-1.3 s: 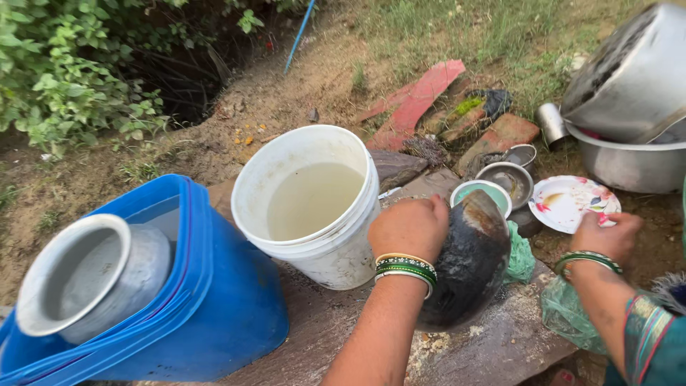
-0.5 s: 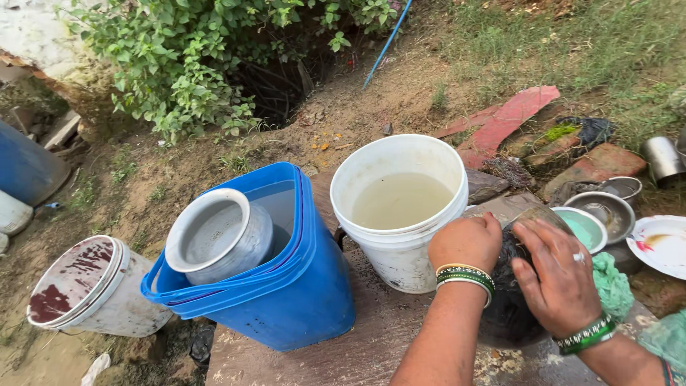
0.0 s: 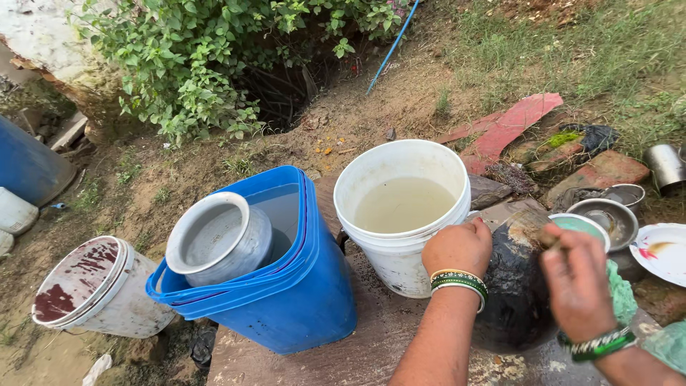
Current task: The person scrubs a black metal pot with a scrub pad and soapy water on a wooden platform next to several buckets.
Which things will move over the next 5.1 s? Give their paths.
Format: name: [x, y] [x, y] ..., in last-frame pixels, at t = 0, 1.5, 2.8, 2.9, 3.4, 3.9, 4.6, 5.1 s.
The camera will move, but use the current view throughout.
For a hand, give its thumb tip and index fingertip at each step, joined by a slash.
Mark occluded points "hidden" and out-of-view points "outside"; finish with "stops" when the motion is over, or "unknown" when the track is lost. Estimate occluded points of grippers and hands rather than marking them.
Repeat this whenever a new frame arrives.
black metal pot with handles: [514, 281] [496, 283] [479, 320] [481, 317] [484, 321] [485, 333] [473, 328] [468, 327]
green scrub pad: [621, 294] [612, 287] [502, 214] [508, 216] [511, 220] [510, 223] [500, 234] [496, 230]
left hand: [478, 220]/[475, 240] [451, 232]/[450, 253] [443, 252]/[442, 273] [437, 262]/[437, 283] [436, 266]/[435, 288] [441, 272]/[440, 295] [429, 278]/[429, 301] [427, 280]/[424, 302]
right hand: [541, 261]/[547, 233] [548, 306]/[562, 276] [479, 243]/[474, 230] [505, 229]/[496, 228] [490, 246]/[483, 235] [493, 248]/[483, 239] [485, 241]/[475, 236] [487, 236]/[479, 236]

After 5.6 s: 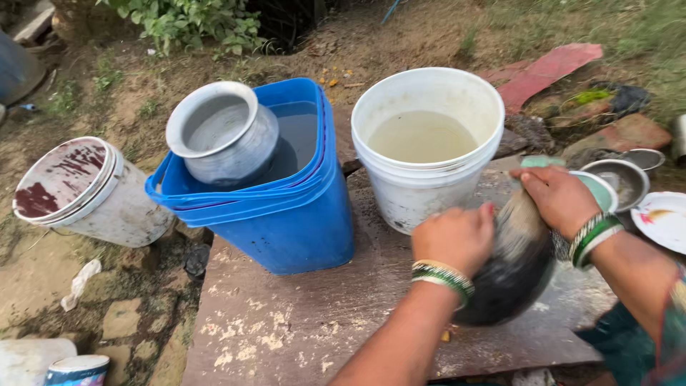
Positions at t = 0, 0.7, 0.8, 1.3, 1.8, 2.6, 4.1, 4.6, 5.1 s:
black metal pot with handles: [509, 259] [506, 258] [505, 254] [503, 254] [530, 255] [519, 247] [523, 252] [529, 259] [524, 259]
green scrub pad: [541, 164] [540, 168] [539, 169] [544, 168] [548, 168] [540, 166] [553, 175] [600, 180] [581, 172]
left hand: [488, 209]/[474, 231] [474, 209]/[458, 234] [472, 201]/[460, 228] [458, 209]/[447, 237] [502, 213]/[486, 238] [483, 202]/[471, 230] [491, 210]/[476, 236] [506, 202]/[490, 229] [506, 193]/[487, 222]
right hand: [522, 185]/[511, 177] [530, 200]/[520, 193] [520, 190]/[515, 180] [526, 198]/[516, 190] [538, 187]/[528, 183] [529, 184]/[520, 177] [533, 175]/[540, 176] [527, 182]/[538, 177] [511, 202]/[518, 195]

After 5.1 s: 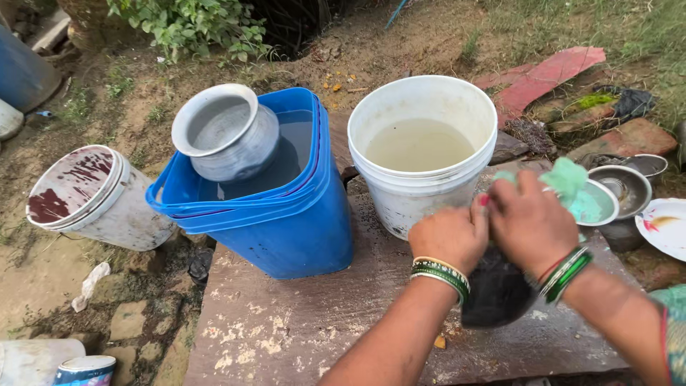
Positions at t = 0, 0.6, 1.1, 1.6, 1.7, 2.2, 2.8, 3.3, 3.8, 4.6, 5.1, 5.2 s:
black metal pot with handles: [501, 268] [498, 270] [491, 256] [473, 263] [487, 257] [518, 257] [534, 245] [535, 249] [517, 257] [509, 221] [515, 223] [507, 222]
green scrub pad: [560, 180] [551, 170] [563, 179] [568, 178] [569, 178] [575, 176] [591, 179] [580, 175] [564, 176] [570, 196] [587, 203] [574, 199]
left hand: [481, 201]/[466, 230] [475, 208]/[461, 239] [464, 197]/[447, 231] [407, 238]/[401, 257] [416, 245]/[410, 256] [497, 206]/[497, 225] [509, 198]/[506, 221] [516, 187]/[515, 208] [494, 188]/[496, 205] [493, 174]/[489, 191] stops
right hand: [492, 210]/[500, 203] [486, 198]/[487, 187] [498, 191]/[502, 184] [513, 223]/[508, 218] [531, 205]/[528, 203] [509, 201]/[514, 195] [515, 185]/[519, 179] [519, 197]/[519, 184] [503, 201]/[501, 186] [521, 215]/[533, 206] [535, 204]/[543, 204] [507, 215]/[520, 204]

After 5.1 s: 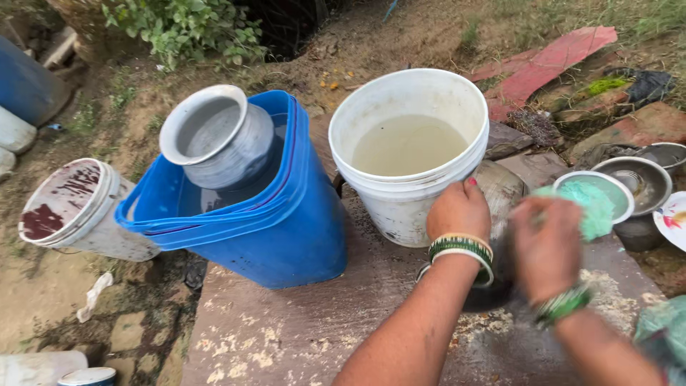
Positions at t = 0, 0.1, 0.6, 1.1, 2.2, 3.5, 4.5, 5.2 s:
black metal pot with handles: [497, 231] [489, 229] [497, 231] [493, 237] [507, 262] [472, 299] [459, 281] [483, 267]
green scrub pad: [577, 206] [559, 204] [551, 165] hidden hidden [497, 290] [494, 273] [526, 255]
steel wool scrubber: hidden hidden hidden [538, 224] [568, 256] hidden hidden hidden
left hand: [470, 178]/[468, 198] [471, 176]/[469, 195] [463, 178]/[463, 196] [456, 190]/[461, 207] [496, 245]/[474, 251] [415, 251]/[415, 261] [415, 261]/[406, 270] [430, 266]/[420, 271]
right hand: [521, 208]/[531, 207] [489, 222]/[503, 210] [513, 179]/[521, 178] [517, 180]/[520, 178] [548, 208]/[533, 199] [442, 278]/[458, 262] [484, 310]/[463, 290] [497, 297]/[481, 263]

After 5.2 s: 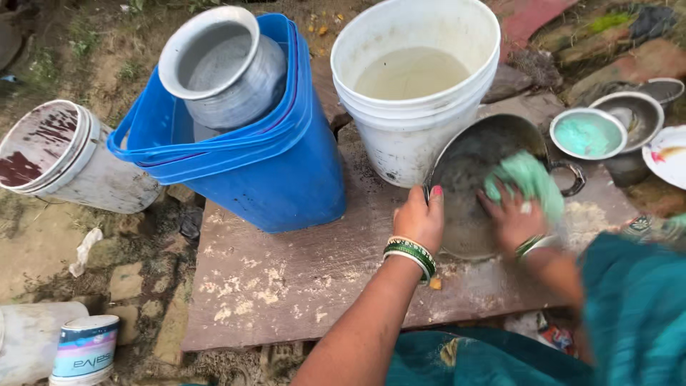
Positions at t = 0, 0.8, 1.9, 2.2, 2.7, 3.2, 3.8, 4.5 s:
black metal pot with handles: [491, 186] [481, 180] [482, 176] [481, 176] [487, 171] stops
green scrub pad: [525, 182] [496, 187] [450, 247] [457, 253] [453, 210] [464, 241] [469, 216] [476, 203]
steel wool scrubber: hidden [469, 221] [469, 221] [469, 221] [469, 221] [469, 221] [465, 188] hidden
left hand: [439, 189]/[426, 197] [430, 181]/[418, 192] [427, 183]/[417, 193] [427, 181]/[416, 194] [433, 178]/[421, 191] stops
right hand: [496, 225]/[482, 194] [489, 187]/[506, 159] [441, 254]/[448, 214] [472, 250]/[452, 226] [450, 222]/[463, 188] [465, 262]/[458, 221] [485, 230]/[481, 195] [492, 228]/[472, 195]

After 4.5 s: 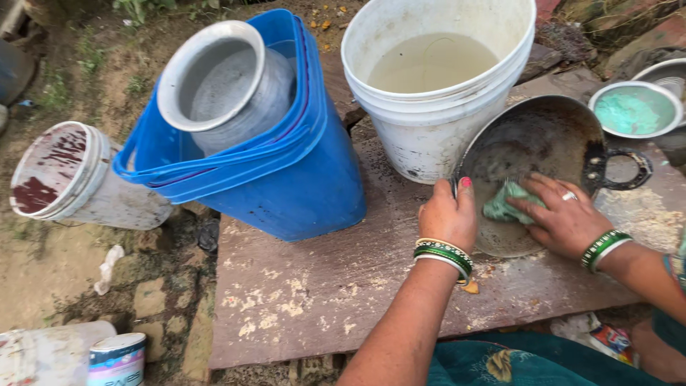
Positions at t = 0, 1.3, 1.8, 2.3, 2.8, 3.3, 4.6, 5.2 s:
black metal pot with handles: [530, 175] [536, 174] [532, 162] [540, 157] [536, 156] [533, 157] [539, 155] [530, 158]
green scrub pad: [510, 204] [526, 192] [504, 201] hidden hidden hidden hidden hidden
left hand: [468, 180]/[454, 195] [482, 173]/[466, 188] [483, 170]/[468, 188] [480, 171]/[467, 188] [477, 167]/[463, 185] [476, 167]/[462, 185] [482, 176]/[466, 193] [471, 177]/[459, 195]
right hand: [531, 230]/[506, 195] [543, 200]/[534, 183] [510, 208]/[508, 187] [488, 211]/[485, 192] [479, 204]/[477, 196] [476, 207]/[479, 195] [476, 201]/[469, 208] [471, 206]/[470, 194]

